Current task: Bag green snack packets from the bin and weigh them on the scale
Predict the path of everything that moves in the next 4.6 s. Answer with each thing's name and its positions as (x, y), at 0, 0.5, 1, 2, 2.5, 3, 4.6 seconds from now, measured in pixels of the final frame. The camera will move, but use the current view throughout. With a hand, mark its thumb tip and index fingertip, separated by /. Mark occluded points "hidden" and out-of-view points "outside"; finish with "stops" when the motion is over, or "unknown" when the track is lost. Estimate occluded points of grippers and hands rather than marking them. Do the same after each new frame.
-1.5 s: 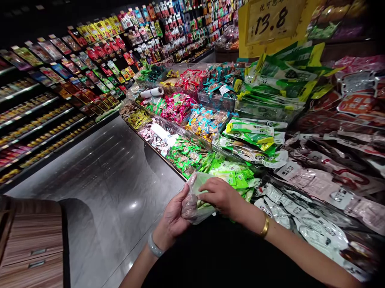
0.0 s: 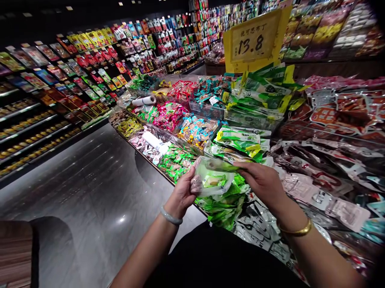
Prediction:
clear plastic bag: (212, 179) (204, 177) (205, 174) (207, 174) (206, 175) (201, 176) (209, 175)
light green snack packet: (221, 166) (208, 170) (208, 175) (209, 175) hidden hidden hidden
green and yellow snack packet: (239, 141) (239, 141) (239, 141) (243, 120) (236, 146) hidden (214, 172)
left hand: (196, 166)/(198, 168) (195, 166)/(197, 166) (191, 165)/(193, 170) (190, 166)/(191, 173) (190, 163)/(190, 171) (193, 161)/(195, 163) (194, 163)/(193, 172)
right hand: (240, 171)/(234, 164) (208, 180)/(209, 184) (213, 170)/(209, 167) (248, 117)/(247, 118) (237, 146)/(238, 143) unknown

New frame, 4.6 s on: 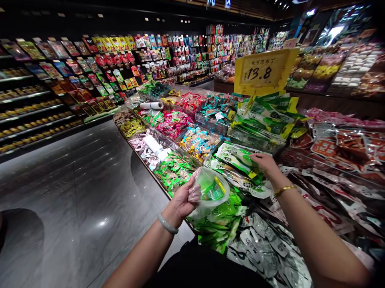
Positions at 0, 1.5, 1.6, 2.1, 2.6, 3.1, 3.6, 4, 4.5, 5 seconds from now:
green and yellow snack packet: (239, 161) (244, 174) (241, 175) (213, 182) (211, 186) (214, 190) (215, 190) hidden hidden hidden
green and yellow snack packet: hidden hidden hidden (239, 159) (239, 159) (237, 156) (234, 148) (227, 182) (217, 191) (218, 188)
left hand: (194, 177)/(192, 186) (193, 177)/(191, 187) (194, 177)/(191, 187) (195, 178)/(194, 186) (195, 177)/(195, 184) (200, 174)/(205, 171) (198, 175)/(201, 175) stops
right hand: (249, 158)/(248, 159) (253, 172)/(246, 168) (249, 174)/(242, 171) (212, 185)/(212, 186) (229, 165)/(230, 160) (237, 162)/(238, 165) (247, 150)/(245, 151) (238, 174)/(240, 179) (212, 175)/(213, 178) (242, 161)/(242, 154)

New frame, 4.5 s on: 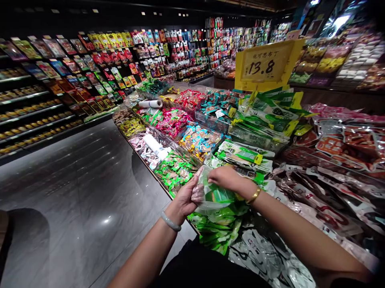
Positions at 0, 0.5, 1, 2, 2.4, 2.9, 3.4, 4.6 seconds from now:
clear plastic bag: (212, 194) (213, 191) (214, 192) (208, 193) (197, 206) outside hidden hidden
green and yellow snack packet: (242, 154) (238, 152) (243, 145) (211, 189) (201, 208) outside hidden hidden
left hand: (198, 175)/(201, 176) (197, 176)/(201, 175) (197, 175)/(199, 180) (196, 177)/(202, 171) (166, 189)/(177, 186) outside unknown
right hand: (213, 175)/(214, 178) (243, 159)/(244, 152) (266, 143)/(258, 138) (212, 178)/(210, 185) (231, 209)/(234, 216) outside unknown

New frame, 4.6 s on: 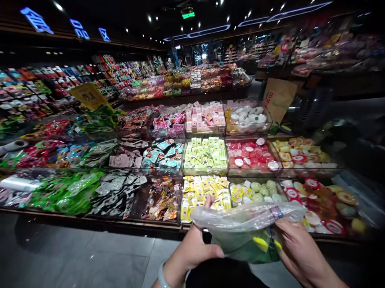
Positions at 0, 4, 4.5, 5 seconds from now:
clear plastic bag: (247, 229) (355, 82) (336, 93) (339, 92)
left hand: (221, 252)/(216, 207) (355, 79)/(353, 80) (338, 90)/(331, 91) (351, 92)/(350, 90)

